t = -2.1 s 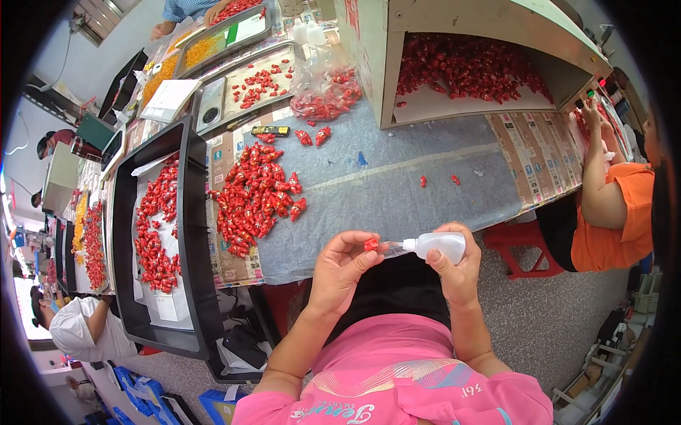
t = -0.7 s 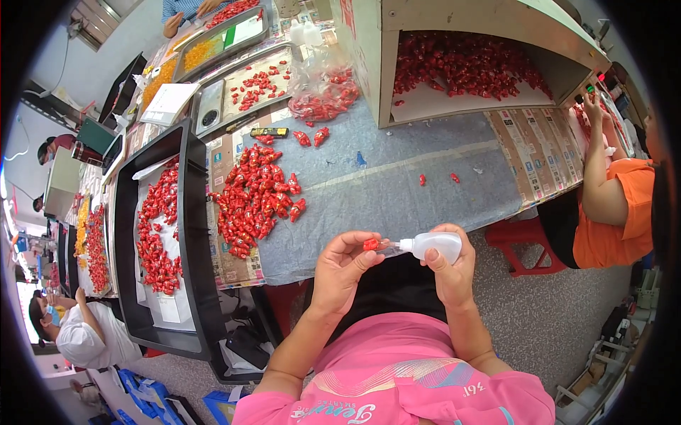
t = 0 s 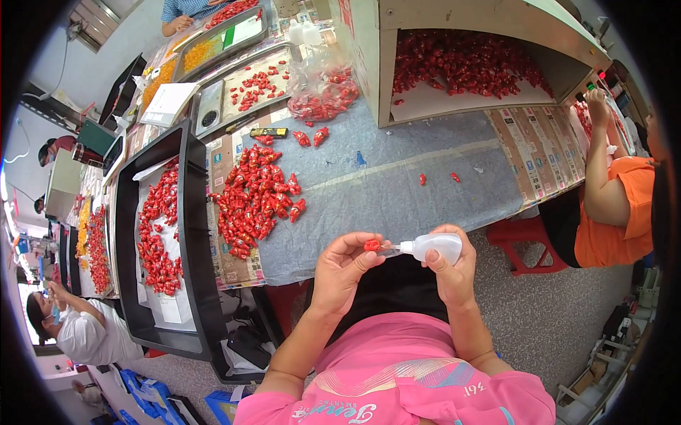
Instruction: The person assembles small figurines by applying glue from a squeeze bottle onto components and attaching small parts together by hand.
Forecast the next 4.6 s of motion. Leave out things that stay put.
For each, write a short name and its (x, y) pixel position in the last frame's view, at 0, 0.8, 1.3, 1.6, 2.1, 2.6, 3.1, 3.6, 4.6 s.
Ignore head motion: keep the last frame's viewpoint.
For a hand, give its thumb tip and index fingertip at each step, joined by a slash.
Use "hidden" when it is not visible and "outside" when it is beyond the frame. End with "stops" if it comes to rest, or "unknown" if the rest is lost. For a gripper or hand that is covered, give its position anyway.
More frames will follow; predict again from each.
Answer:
white glue squeeze bottle: (436, 249) (436, 250) (436, 251) (438, 249) (437, 249) (411, 221) (385, 190) stops
red figurine body: (372, 245) (372, 246) (372, 245) (372, 245) (373, 249) (347, 247) (374, 261) (398, 278) (377, 272)
left hand: (374, 254)/(373, 237) (373, 253)/(373, 238) (373, 254)/(373, 238) (372, 253)/(372, 237) (373, 256)/(374, 240) (350, 255)/(346, 240) (371, 271)/(368, 254) (391, 287)/(394, 269) (375, 283)/(374, 264)
right hand: (430, 252)/(433, 235) (431, 253)/(433, 238) (430, 254)/(434, 238) (431, 252)/(434, 235) (431, 252)/(435, 237) (397, 230)/(406, 208) (376, 209)/(381, 180) (450, 103)/(447, 95) (435, 177)/(433, 170)

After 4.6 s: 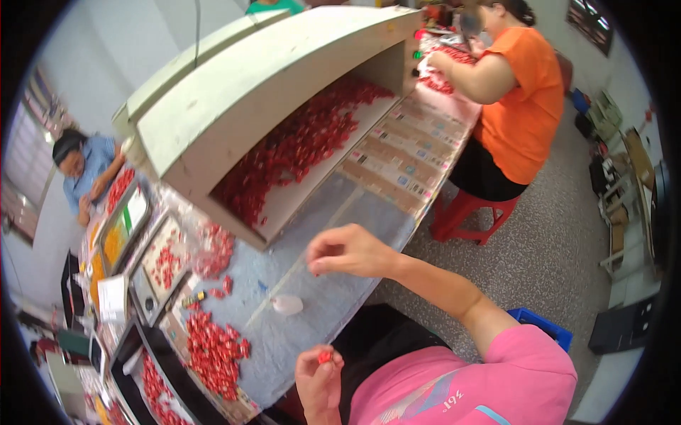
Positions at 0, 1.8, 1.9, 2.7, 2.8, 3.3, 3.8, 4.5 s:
red figurine body: (325, 357) (346, 345) (346, 345) (348, 347) stops
small red figurine part: (314, 269) (350, 345) stops
left hand: (328, 366)/(319, 353) (350, 353)/(342, 350) (351, 354)/(342, 350) (352, 354)/(344, 351) (352, 354)/(343, 351) (351, 357)/(344, 352) (348, 358)/(335, 351) (349, 357)/(341, 354)
right hand: (315, 267)/(312, 261) (353, 346)/(354, 340) (353, 346)/(354, 340) unknown

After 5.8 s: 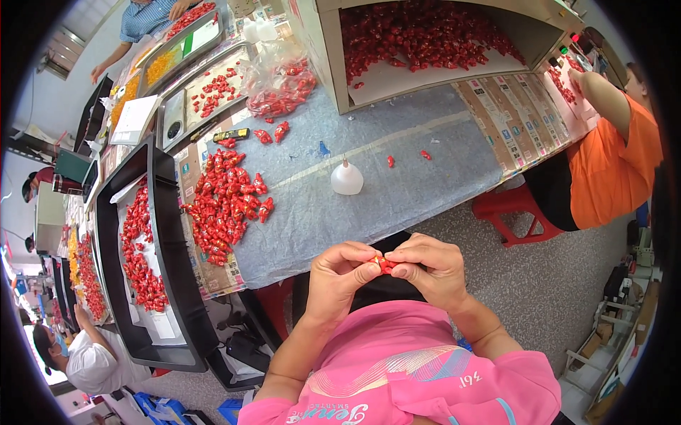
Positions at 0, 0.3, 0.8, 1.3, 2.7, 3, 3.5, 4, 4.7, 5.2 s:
white glue squeeze bottle: (346, 178) (346, 178) (346, 178) (346, 178) (346, 178) (346, 178) (346, 178) (346, 178) (346, 178) (401, 215)
red figurine body: (381, 265) (378, 262) (379, 261) (376, 253) (284, 228) (268, 226) stops
small red figurine part: (389, 266) (389, 260) (386, 258) (384, 250) (281, 234) (275, 235) (267, 236) stops
red figurine body: hidden hidden hidden hidden hidden hidden hidden (387, 187) (320, 234) (330, 233)
left hand: (376, 269)/(371, 259) (372, 265)/(367, 254) (370, 263)/(366, 254) (368, 257)/(364, 246) (287, 238)/(277, 229) (266, 238)/(261, 233) (323, 248)/(321, 244) (356, 252)/(353, 236) (323, 242)/(321, 226) (326, 242)/(328, 223)
right hand: (391, 275)/(392, 260) (395, 267)/(396, 254) (393, 260)/(394, 253) (390, 252)/(390, 245) (381, 231)/(377, 224) (409, 170)/(405, 160) (400, 70)/(393, 58) (396, 194)/(395, 181) (357, 188)/(362, 157) (394, 226)/(392, 189)

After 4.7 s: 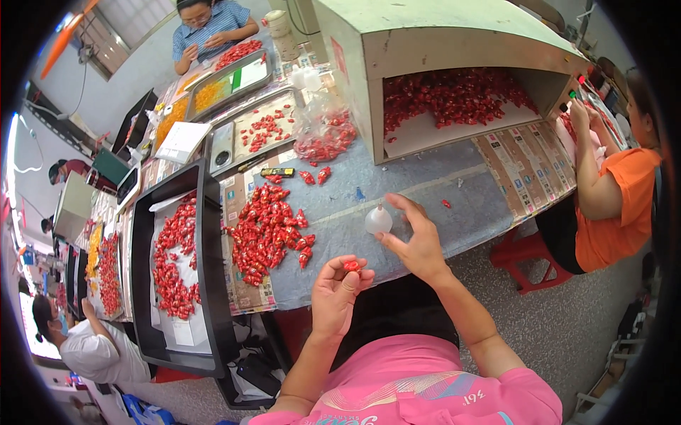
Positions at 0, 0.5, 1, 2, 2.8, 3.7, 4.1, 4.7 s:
white glue squeeze bottle: (378, 221) (422, 251) (424, 249) (420, 249) (421, 256) (422, 263) stops
red figurine body: (351, 266) (360, 266) (363, 268) stops
left hand: (353, 273)/(352, 259) (356, 273)/(358, 257) (358, 275)/(364, 259) (358, 275)/(364, 260) (363, 277)/(361, 264) (369, 277)/(360, 266) stops
right hand: (386, 229)/(392, 203) (415, 262)/(415, 231) (419, 257)/(423, 238) (414, 255)/(417, 242) (416, 260)/(420, 246) (414, 268)/(420, 255) stops

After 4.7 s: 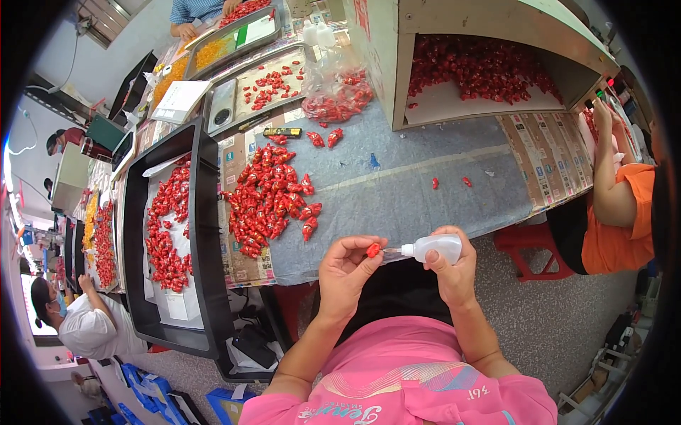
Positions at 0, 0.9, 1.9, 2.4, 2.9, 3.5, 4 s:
white glue squeeze bottle: (436, 250) (438, 245) (394, 196) stops
red figurine body: (373, 250) (374, 249) (375, 254) (365, 257) (384, 263) (389, 268) (395, 269)
small red figurine part: (412, 105) (412, 105) (412, 105) (426, 125) (399, 260) (397, 265) (400, 269)
left hand: (379, 256)/(371, 243) (379, 257)/(375, 243) (378, 265)/(371, 250) (369, 266)/(360, 253) (388, 272)/(377, 258) (392, 274)/(384, 264) (394, 275)/(390, 270)
right hand: (429, 253)/(433, 238) (430, 247)/(434, 232) (429, 131)/(422, 120) (432, 123)/(426, 114) (406, 265)/(401, 255) (403, 270)/(405, 264) (406, 274)/(408, 268)

